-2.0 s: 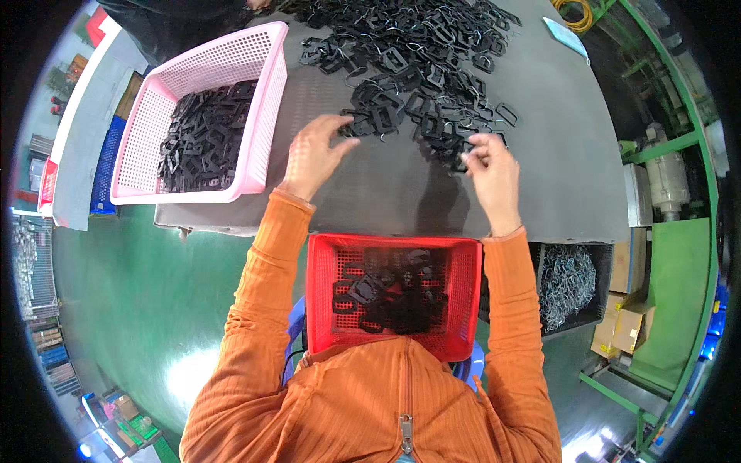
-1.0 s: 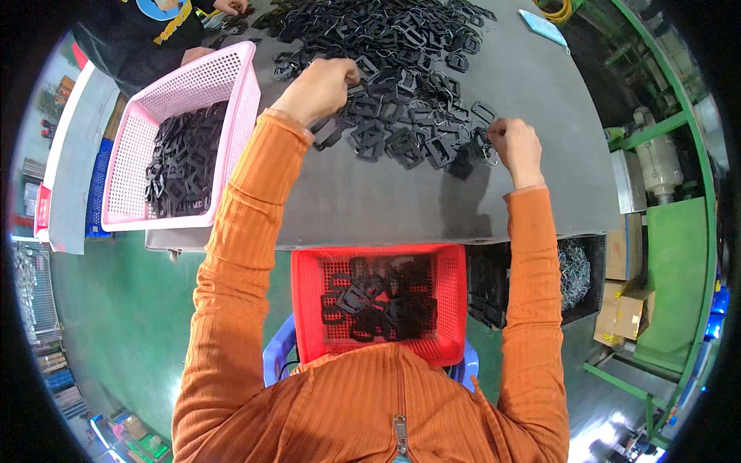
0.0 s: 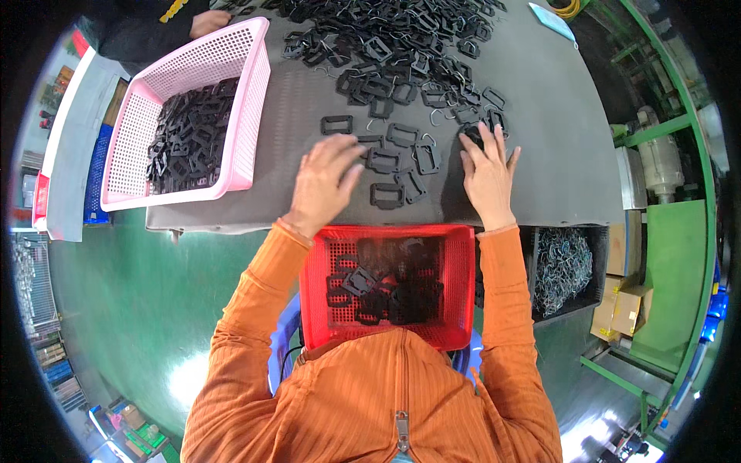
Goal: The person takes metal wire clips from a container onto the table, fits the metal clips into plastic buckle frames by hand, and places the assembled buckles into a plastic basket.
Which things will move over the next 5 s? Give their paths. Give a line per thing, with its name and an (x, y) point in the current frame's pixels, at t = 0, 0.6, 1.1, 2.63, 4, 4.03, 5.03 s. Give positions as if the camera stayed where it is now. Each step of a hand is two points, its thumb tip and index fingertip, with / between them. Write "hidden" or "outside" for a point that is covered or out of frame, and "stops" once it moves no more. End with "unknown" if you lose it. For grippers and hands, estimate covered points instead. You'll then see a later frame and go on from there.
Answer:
black plastic buckle frame: hidden hidden hidden hidden (445, 100) (445, 100) (427, 110)
bunch of black buckle frames: (391, 171) (393, 186) hidden hidden hidden hidden hidden
left hand: (357, 170)/(360, 146) (378, 176)/(376, 143) (393, 177)/(403, 153) (366, 81)/(372, 75) (408, 88)/(404, 86) (399, 86)/(395, 84) (393, 110)/(392, 87)
right hand: (459, 155)/(458, 137) (401, 200)/(410, 170) (418, 190)/(423, 163) (442, 95)/(443, 109) (437, 94)/(435, 87) (436, 96)/(437, 87) (431, 100)/(442, 109)

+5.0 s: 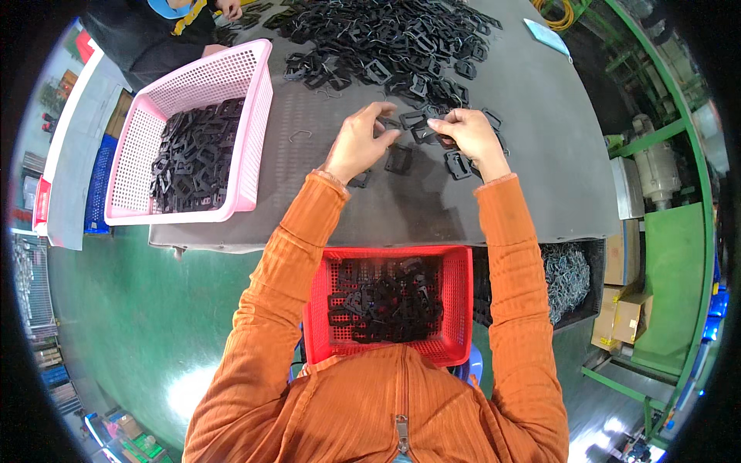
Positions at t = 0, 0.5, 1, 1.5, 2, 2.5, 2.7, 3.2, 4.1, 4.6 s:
black plastic buckle frame: (359, 178) (359, 178) (359, 178) (359, 178) (359, 178) (376, 185) (383, 192) hidden hidden hidden
black plastic buckle frame: (425, 132) (438, 143) (432, 141) (431, 241) hidden hidden hidden hidden hidden hidden
left hand: (391, 133)/(391, 110) (408, 145)/(400, 128) (411, 144)/(409, 139) (357, 127)/(350, 114) (318, 142)/(315, 136) (367, 178)/(370, 161) (379, 174)/(380, 143) (391, 221)/(401, 217) (402, 188)/(405, 168) (411, 194)/(414, 173)
right hand: (428, 122)/(439, 130) (443, 135)/(456, 145) (440, 128)/(454, 141) (415, 232)/(425, 225) (384, 150)/(385, 132) (414, 170)/(404, 149) (399, 193)/(399, 163) (445, 186)/(454, 162) (410, 141)/(424, 129) (495, 135)/(498, 133)

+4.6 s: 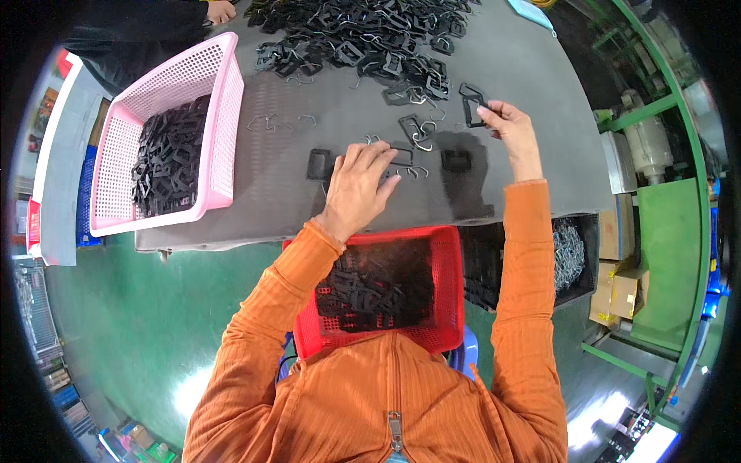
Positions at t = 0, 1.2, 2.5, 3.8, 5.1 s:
black plastic buckle frame: (470, 91) (476, 139) (419, 128) (419, 128) hidden
bunch of metal wire clips: hidden hidden (455, 119) (464, 119) (474, 136)
left hand: (392, 177)/(393, 155) (446, 219)/(454, 194) (355, 216)/(349, 176) (362, 153)/(350, 126) (387, 289)/(395, 250)
right hand: (479, 111)/(481, 109) (490, 163)/(482, 140) (446, 144)/(453, 122) (464, 149)/(465, 128) (333, 120)/(342, 88)

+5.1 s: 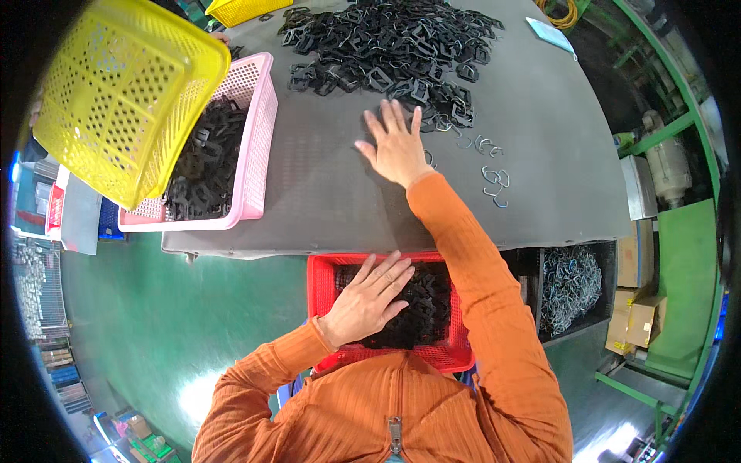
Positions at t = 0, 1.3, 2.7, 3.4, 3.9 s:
black plastic buckle frame: hidden (456, 107) (476, 116) (489, 131) (454, 141)
bunch of metal wire clips: (491, 162) (491, 162) (491, 162) (542, 161) (533, 157)
left hand: (403, 307)/(413, 269) (446, 111)/(458, 98) (354, 91)/(359, 83) (481, 121)/(481, 114) (468, 111)/(472, 107)
right hand: (359, 142)/(369, 112) (509, 146)/(511, 129) (492, 134)/(501, 119) (493, 142)/(510, 122) (473, 133)/(488, 114)

